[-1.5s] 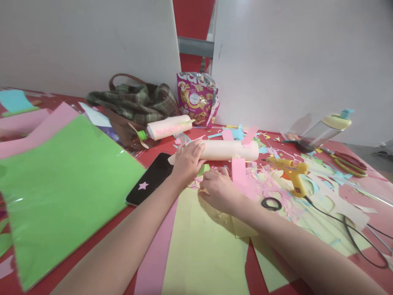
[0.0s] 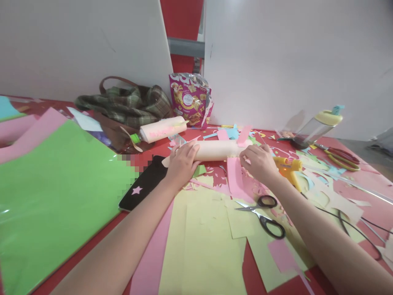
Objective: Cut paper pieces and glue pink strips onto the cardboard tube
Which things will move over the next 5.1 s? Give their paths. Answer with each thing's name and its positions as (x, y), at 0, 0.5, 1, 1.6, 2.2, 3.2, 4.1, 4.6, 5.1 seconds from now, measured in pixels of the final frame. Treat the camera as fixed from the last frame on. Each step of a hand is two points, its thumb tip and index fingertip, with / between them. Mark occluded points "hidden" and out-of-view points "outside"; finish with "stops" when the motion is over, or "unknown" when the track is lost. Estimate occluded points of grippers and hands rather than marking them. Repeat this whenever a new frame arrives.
right hand: (245, 156)/(243, 161) (242, 158)/(241, 163) (242, 158)/(240, 162) (243, 155)/(242, 161) (244, 155)/(241, 160) (207, 193)/(206, 196) (208, 190)/(204, 196) (239, 167)/(238, 171) (252, 162)/(251, 166)

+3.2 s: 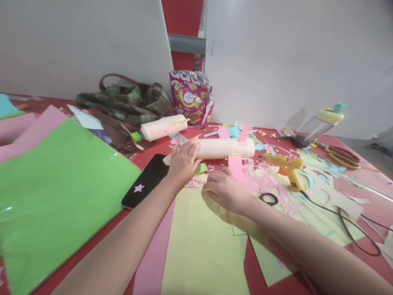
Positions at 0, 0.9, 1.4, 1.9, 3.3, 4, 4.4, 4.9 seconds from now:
right hand: (209, 191)/(208, 194) (209, 187)/(205, 194) (240, 164)/(239, 169) (253, 160)/(252, 164) (252, 160)/(250, 165) (251, 158)/(249, 162) (246, 155)/(246, 158) (245, 154)/(245, 156)

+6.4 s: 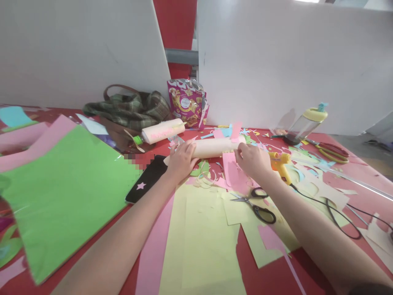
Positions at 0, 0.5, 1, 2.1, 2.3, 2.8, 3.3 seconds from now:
cream cardboard tube with pink strips: (211, 148) (217, 148) (224, 149) (227, 132) (237, 138) (235, 143) (226, 160)
left hand: (196, 158)/(197, 146) (200, 158)/(200, 146) (213, 159)/(219, 140) (232, 132)/(231, 128) (243, 150)/(233, 131) (196, 132)/(184, 111) (178, 151)/(181, 120)
right hand: (239, 151)/(241, 155) (277, 154)/(278, 160) (280, 171)/(279, 173) (261, 146)/(245, 138) (264, 155)/(250, 142) (271, 148)/(262, 153) (267, 161)/(252, 167)

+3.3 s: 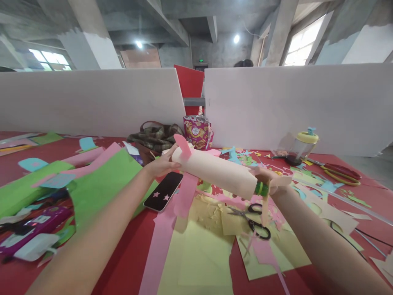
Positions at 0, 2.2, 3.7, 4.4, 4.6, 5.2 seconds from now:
cream cardboard tube with pink strips: (218, 172) (217, 164) stops
yellow hot glue gun: (275, 178) (275, 178) (249, 174) (227, 178) (225, 178) (224, 178)
left hand: (184, 165)/(188, 144) (202, 170)/(195, 162) (198, 172)/(196, 161) stops
right hand: (247, 173)/(239, 178) (278, 223)/(288, 232) (242, 184)/(242, 182) (224, 187)/(230, 190) (223, 186)/(225, 187) (223, 186)/(225, 186)

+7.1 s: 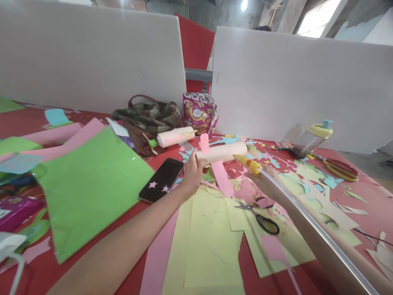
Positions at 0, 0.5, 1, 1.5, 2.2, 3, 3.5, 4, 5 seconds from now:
yellow hot glue gun: (251, 166) (267, 170) (283, 174) stops
left hand: (202, 161)/(198, 149) (201, 162)/(197, 149) (201, 162)/(197, 149) (199, 161)/(197, 149) (196, 163)/(196, 149) (197, 168)/(194, 151) (195, 168)/(194, 153) (197, 167)/(196, 157) (196, 160)/(201, 158)

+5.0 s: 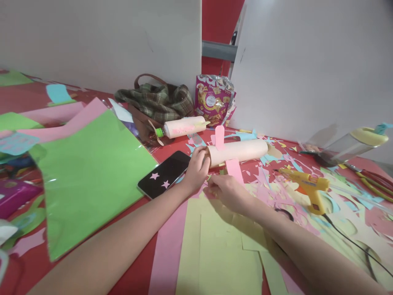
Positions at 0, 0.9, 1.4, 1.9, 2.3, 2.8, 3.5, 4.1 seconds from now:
right hand: (216, 187)/(215, 194) (238, 164)/(235, 166) (232, 165)/(232, 171) (232, 163)/(230, 170) (233, 160)/(231, 168) (234, 159)/(231, 165) (231, 158)/(230, 156) (212, 187)/(210, 190)

